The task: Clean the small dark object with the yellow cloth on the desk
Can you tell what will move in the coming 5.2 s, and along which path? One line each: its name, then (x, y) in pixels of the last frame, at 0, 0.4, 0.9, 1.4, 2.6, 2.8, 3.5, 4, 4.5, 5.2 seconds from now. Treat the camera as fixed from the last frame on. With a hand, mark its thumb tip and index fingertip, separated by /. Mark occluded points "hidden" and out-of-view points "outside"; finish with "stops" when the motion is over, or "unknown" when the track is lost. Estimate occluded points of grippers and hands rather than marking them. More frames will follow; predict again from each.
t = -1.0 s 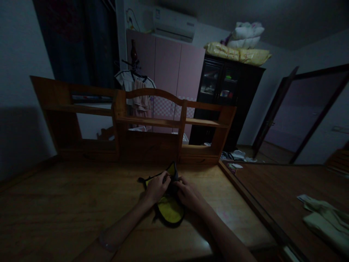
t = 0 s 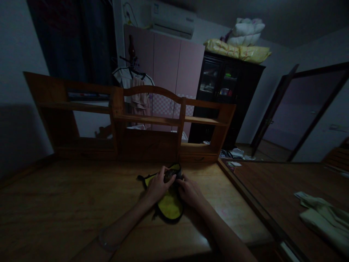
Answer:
right hand: (181, 188)/(174, 182) (179, 187)/(173, 183) (179, 188)/(171, 182) (177, 189)/(171, 187) (180, 194)/(171, 188) (180, 193)/(171, 189) (173, 194)/(170, 182) (174, 194)/(168, 186) (173, 192)/(168, 184) (173, 194)/(168, 188)

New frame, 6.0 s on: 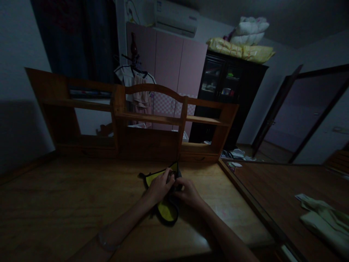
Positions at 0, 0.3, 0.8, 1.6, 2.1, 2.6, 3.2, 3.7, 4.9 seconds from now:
right hand: (172, 194)/(175, 190) (175, 193)/(171, 186) (173, 193)/(174, 187) (179, 191)/(169, 179) (181, 186)/(172, 185) (177, 188)/(168, 178) (177, 189)/(169, 184) (180, 195)/(169, 190) (180, 190)/(170, 185)

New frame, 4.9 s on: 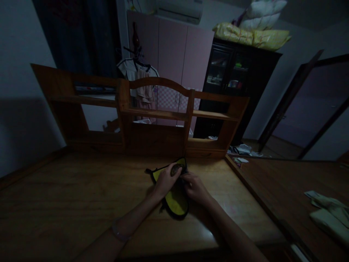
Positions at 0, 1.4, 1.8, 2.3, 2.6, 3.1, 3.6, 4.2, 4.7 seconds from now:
small dark glossy object: (176, 170) (177, 171) (179, 172) (181, 172) (181, 172) (182, 173) (177, 173) (176, 178) (176, 175)
left hand: (181, 169)/(178, 164) (180, 169)/(180, 164) (183, 172)/(183, 167) (184, 173)/(184, 169) (185, 173)/(185, 168) (185, 173)/(185, 168) (180, 169)/(180, 169) (177, 168)/(178, 170) (179, 172)/(180, 168)
right hand: (188, 186)/(178, 181) (193, 173)/(189, 164) (189, 175)/(186, 167) (190, 175)/(186, 169) (190, 176)/(186, 169) (191, 178)/(185, 168) (193, 175)/(186, 167) (186, 186)/(180, 183) (187, 184)/(181, 179)

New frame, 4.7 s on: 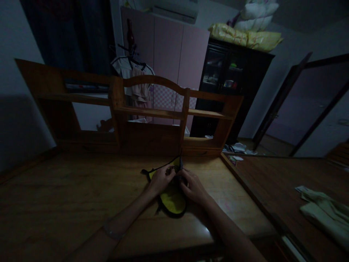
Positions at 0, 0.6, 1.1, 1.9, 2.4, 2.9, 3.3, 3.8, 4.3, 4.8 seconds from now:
right hand: (182, 182)/(176, 177) (180, 183)/(176, 174) (181, 185)/(174, 179) (182, 187)/(175, 179) (175, 183)/(176, 182) (178, 180)/(177, 183) (178, 179)/(178, 184) (178, 179)/(178, 183) (174, 187)/(175, 185) (176, 183)/(176, 185)

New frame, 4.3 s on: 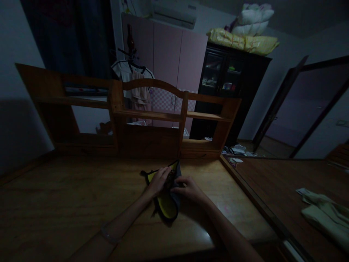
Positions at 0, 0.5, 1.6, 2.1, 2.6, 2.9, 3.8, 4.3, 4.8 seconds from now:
small dark glossy object: (170, 177) (171, 175) (174, 167) (173, 171) (173, 171) (174, 170) stops
left hand: (170, 168)/(173, 169) (171, 169)/(174, 172) (175, 171)/(173, 161) (173, 167)/(174, 170) unknown
right hand: (172, 191)/(173, 188) (174, 187)/(174, 188) (178, 182)/(174, 181) (177, 186)/(172, 183) (179, 183)/(174, 179) (175, 183)/(172, 181) (176, 183)/(172, 181) (176, 185)/(174, 184) (172, 188)/(173, 185)

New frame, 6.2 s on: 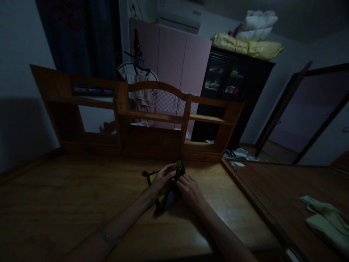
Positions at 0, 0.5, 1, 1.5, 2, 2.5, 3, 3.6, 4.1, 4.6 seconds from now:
left hand: (176, 172)/(176, 165) (175, 172)/(176, 165) (175, 172)/(176, 165) (176, 172)/(177, 164) (176, 172)/(177, 165) (175, 170)/(176, 164) (176, 172)/(177, 165) (177, 173)/(178, 165) (173, 171)/(175, 165) (171, 166)/(177, 169)

